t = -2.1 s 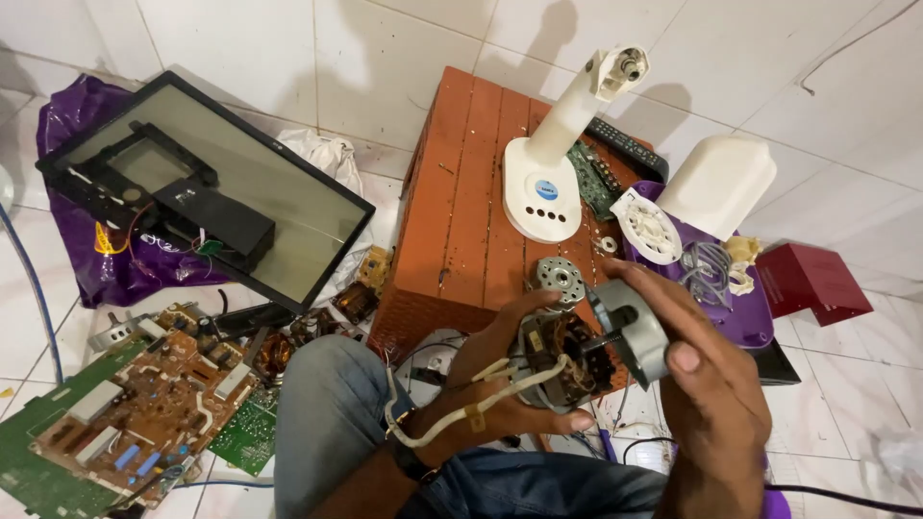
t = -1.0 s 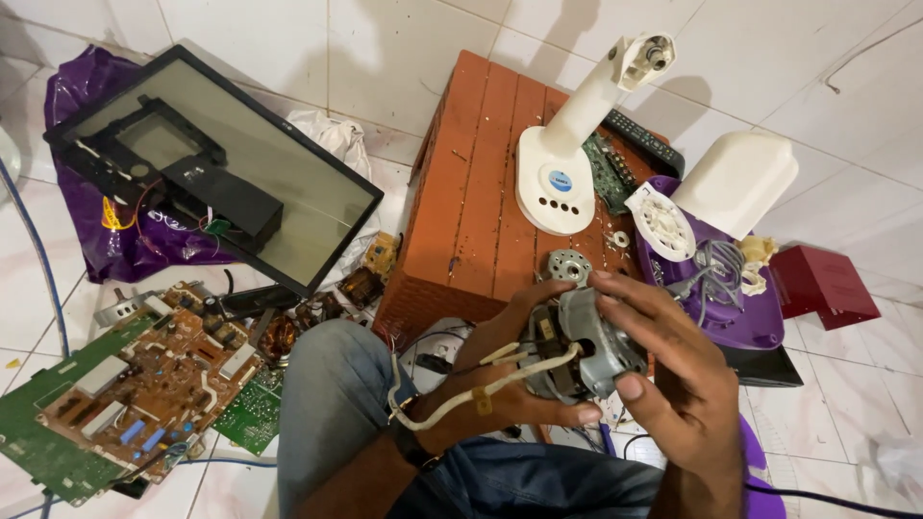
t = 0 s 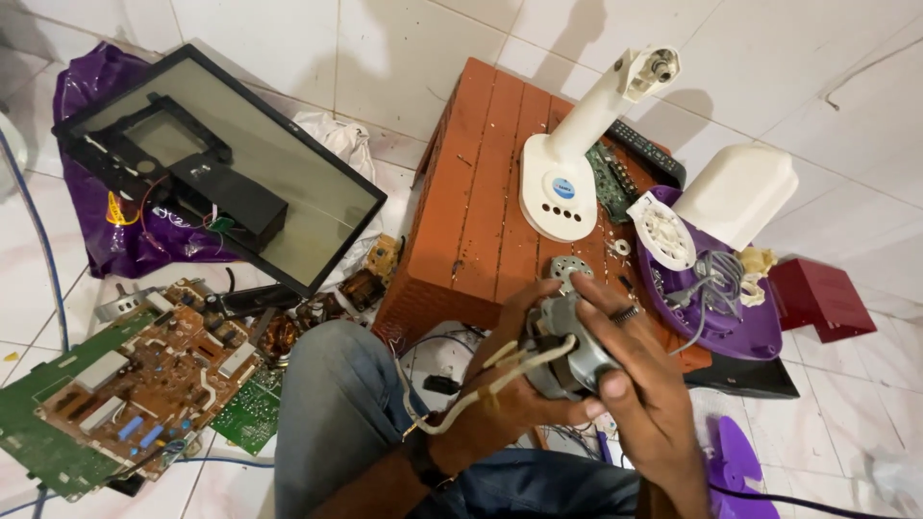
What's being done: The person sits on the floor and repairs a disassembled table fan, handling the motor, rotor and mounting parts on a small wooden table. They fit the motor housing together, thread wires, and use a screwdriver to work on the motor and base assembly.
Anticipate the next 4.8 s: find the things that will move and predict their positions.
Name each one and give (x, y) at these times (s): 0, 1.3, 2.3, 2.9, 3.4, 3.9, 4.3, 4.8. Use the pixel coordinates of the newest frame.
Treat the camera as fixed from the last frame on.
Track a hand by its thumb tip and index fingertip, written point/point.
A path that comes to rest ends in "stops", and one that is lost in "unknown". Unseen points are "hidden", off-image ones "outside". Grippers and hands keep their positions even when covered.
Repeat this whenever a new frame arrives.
fan motor body with wires: (551, 353) (573, 367) (574, 348) (576, 369) (565, 361) (567, 373) (574, 388) (614, 225)
silver motor end cover: (580, 340) (599, 352) (593, 329) (594, 353) (582, 332) (584, 345) (591, 360) (628, 204)
left hand: (598, 417)/(559, 286) (604, 430)/(576, 291) (571, 358)/(572, 279) (584, 335)/(606, 322) (511, 273)/(590, 302) (504, 268)/(590, 312) (508, 282)/(608, 334) (579, 229)/(585, 174)
right hand: (602, 371)/(574, 308) (614, 400)/(614, 347) (562, 387)/(618, 313) (552, 395)/(609, 322) (547, 399)/(613, 315) (544, 424)/(620, 329) (562, 434)/(622, 352) (611, 254)/(654, 213)

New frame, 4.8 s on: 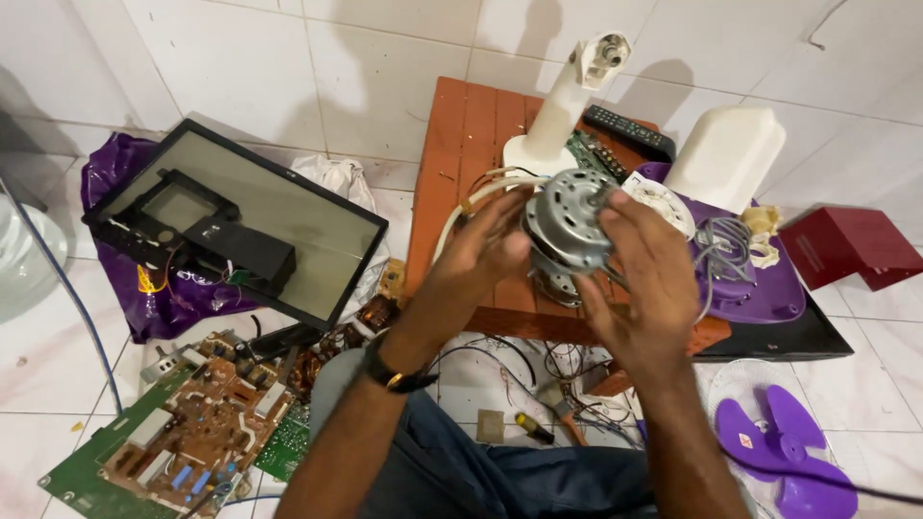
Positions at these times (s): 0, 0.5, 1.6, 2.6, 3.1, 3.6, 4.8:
fan motor body with wires: (565, 234) (516, 223) (491, 229) (486, 252) (480, 257) (489, 253) (468, 264)
silver motor end cover: (575, 211) (523, 218) (497, 244) (489, 263) (484, 268) (492, 264) (468, 284)
left hand: (516, 247)/(534, 186) (521, 225)/(515, 182) (483, 260)/(483, 184) (481, 280)/(477, 199) (473, 283)/(470, 206) (482, 280)/(475, 202) (453, 300)/(462, 230)
right hand: (573, 260)/(604, 215) (526, 245)/(587, 193) (526, 276)/(548, 240) (751, 374)/(739, 392) unknown

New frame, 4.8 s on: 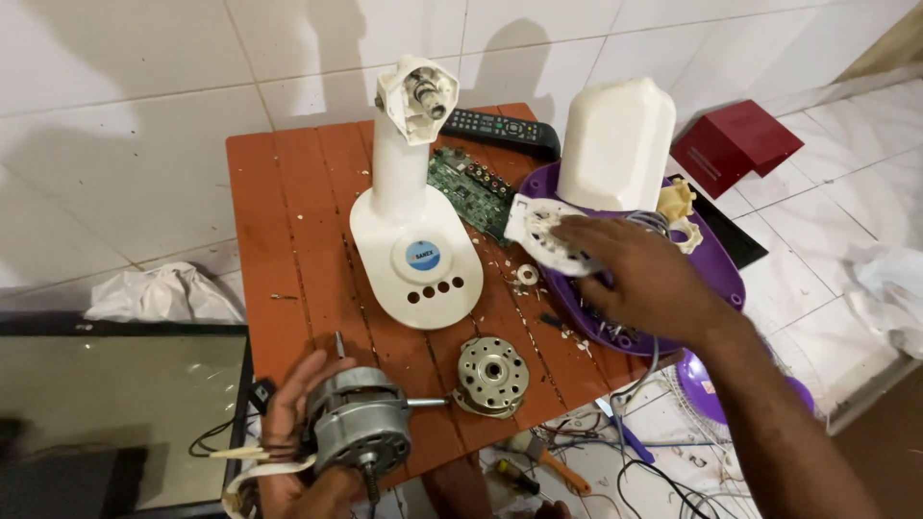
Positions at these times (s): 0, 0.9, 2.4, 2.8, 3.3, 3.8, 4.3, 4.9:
round white perforated plate: (551, 235) (460, 201) stops
white plastic motor shell: (616, 144) (603, 164) (471, 133) (454, 111) stops
coiled grey power cord: (649, 226) (649, 226) (649, 226) (649, 226) (633, 252) (620, 244) (670, 485) (670, 485)
purple plastic fan base: (642, 259) (642, 259) (642, 259) (642, 259) (642, 259) (642, 259) (642, 259) (584, 253)
left hand: (349, 476)/(329, 357) (348, 477)/(320, 354) (334, 468)/(316, 358) (347, 472)/(315, 358) (351, 472)/(318, 360) (333, 460)/(319, 362) (353, 470)/(320, 358) (335, 469)/(321, 358)
right hand: (597, 281)/(557, 231) (572, 210)/(651, 98) (472, 147)/(538, 87) (531, 186)/(553, 134) (643, 283)/(642, 277) (644, 256)/(644, 248) (748, 402)/(710, 363) (681, 299)/(681, 268)

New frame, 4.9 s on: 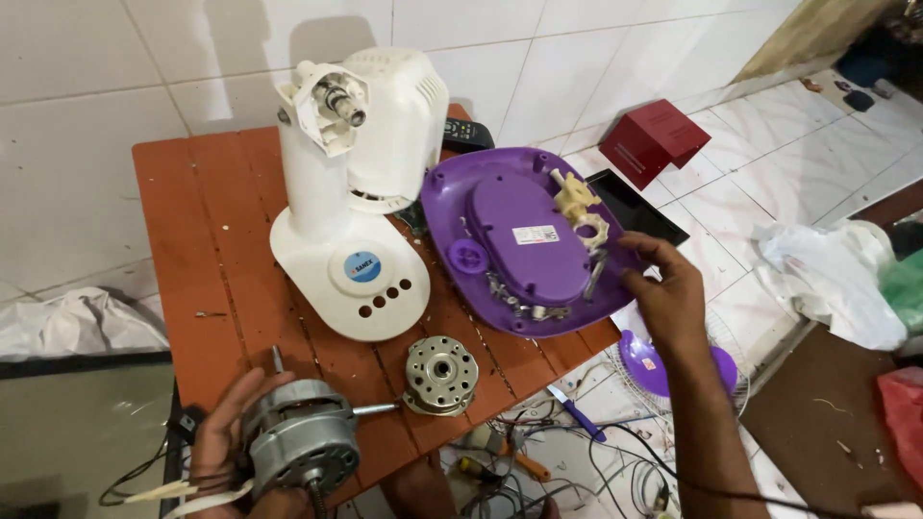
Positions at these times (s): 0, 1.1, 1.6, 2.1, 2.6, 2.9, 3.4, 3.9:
fan motor body with wires: (300, 425) (304, 430) (306, 392) (352, 285) (374, 296) (372, 302) (366, 303) (374, 304)
silver motor end cover: (307, 456) (312, 459) (312, 418) (357, 307) (381, 320) (380, 327) stops
beige plastic gearbox: (574, 196) (574, 196) (568, 206) (565, 176) (566, 185) (535, 154) (431, 185) (434, 192)
left hand: (292, 492)/(266, 377) (297, 515)/(264, 380) (312, 451)/(262, 341) (337, 340)/(332, 233) (364, 354)/(369, 254) (363, 358)/(369, 259) (362, 359)/(369, 264) (370, 358)/(372, 262)
right hand: (623, 275)/(620, 245) (486, 257)/(459, 226) (566, 239)/(578, 192) (562, 196)/(571, 169) (566, 207)/(571, 174) (541, 158)/(546, 141) (450, 188)/(452, 161) (584, 268)/(575, 232)

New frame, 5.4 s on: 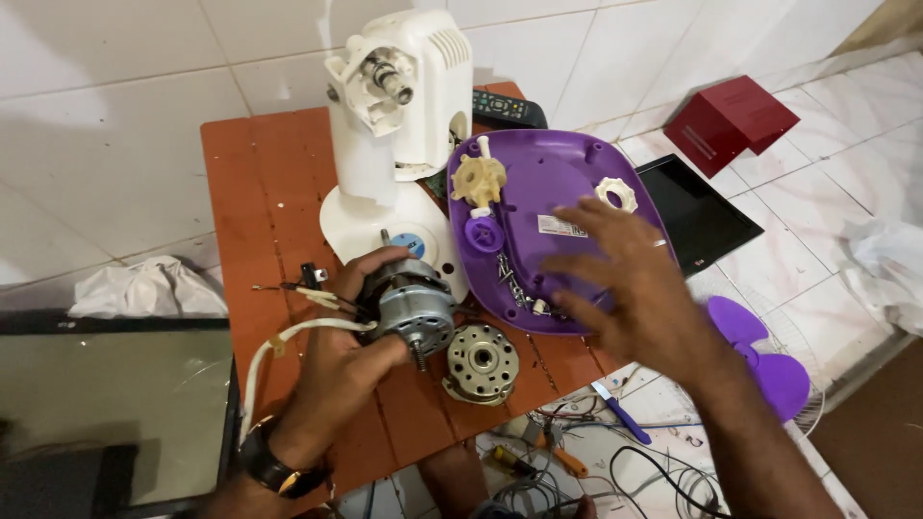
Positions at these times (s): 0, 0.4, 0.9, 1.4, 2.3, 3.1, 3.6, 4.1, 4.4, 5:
fan motor body with wires: (408, 296) (403, 297) (401, 298) (395, 293) (391, 312) (390, 319) (395, 310) (401, 313) (402, 313) (398, 325)
silver motor end cover: (417, 320) (413, 320) (411, 319) (408, 315) (396, 337) (398, 345) (407, 335) (407, 344) (413, 337) (408, 348)
left hand: (398, 349)/(409, 254) (394, 352)/(404, 255) (395, 351)/(404, 255) (400, 343)/(394, 254) (404, 355)/(394, 270) (396, 364)/(386, 258) (410, 352)/(392, 267) (407, 358)/(397, 268) (421, 350)/(392, 262) (422, 365)/(400, 267)
right hand: (547, 297)/(538, 272) (550, 312)/(554, 313) (514, 297)/(512, 281) (516, 298)/(521, 296) (412, 339)/(415, 326) (409, 338)/(396, 291) (421, 362)/(436, 310) (430, 333)/(433, 319) (426, 377)/(429, 308) (432, 368)/(418, 316)

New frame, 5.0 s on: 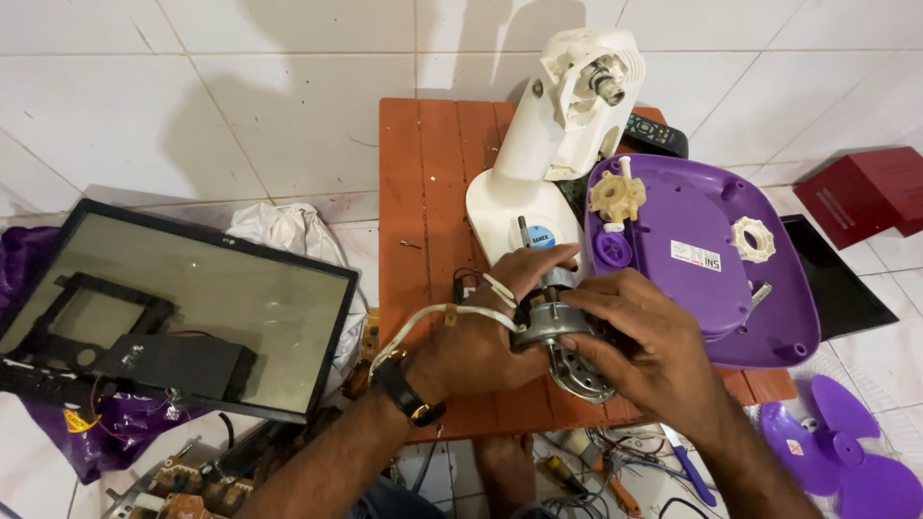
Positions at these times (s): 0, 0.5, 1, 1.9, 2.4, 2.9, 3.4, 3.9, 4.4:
left hand: (563, 344)/(573, 249) (563, 350)/(575, 251) (546, 354)/(579, 253) (555, 359)/(556, 237) (555, 363)/(581, 248) (559, 362)/(581, 248) (567, 356)/(563, 260) (542, 352)/(553, 240) (546, 353)/(558, 244)
right hand: (565, 351)/(561, 301) (566, 348)/(557, 308) (568, 348)/(558, 305) (604, 300)/(593, 283) (700, 328)/(678, 329) (673, 322)/(666, 306) (659, 323)/(642, 318) (637, 319)/(643, 320) (641, 321)/(644, 317)

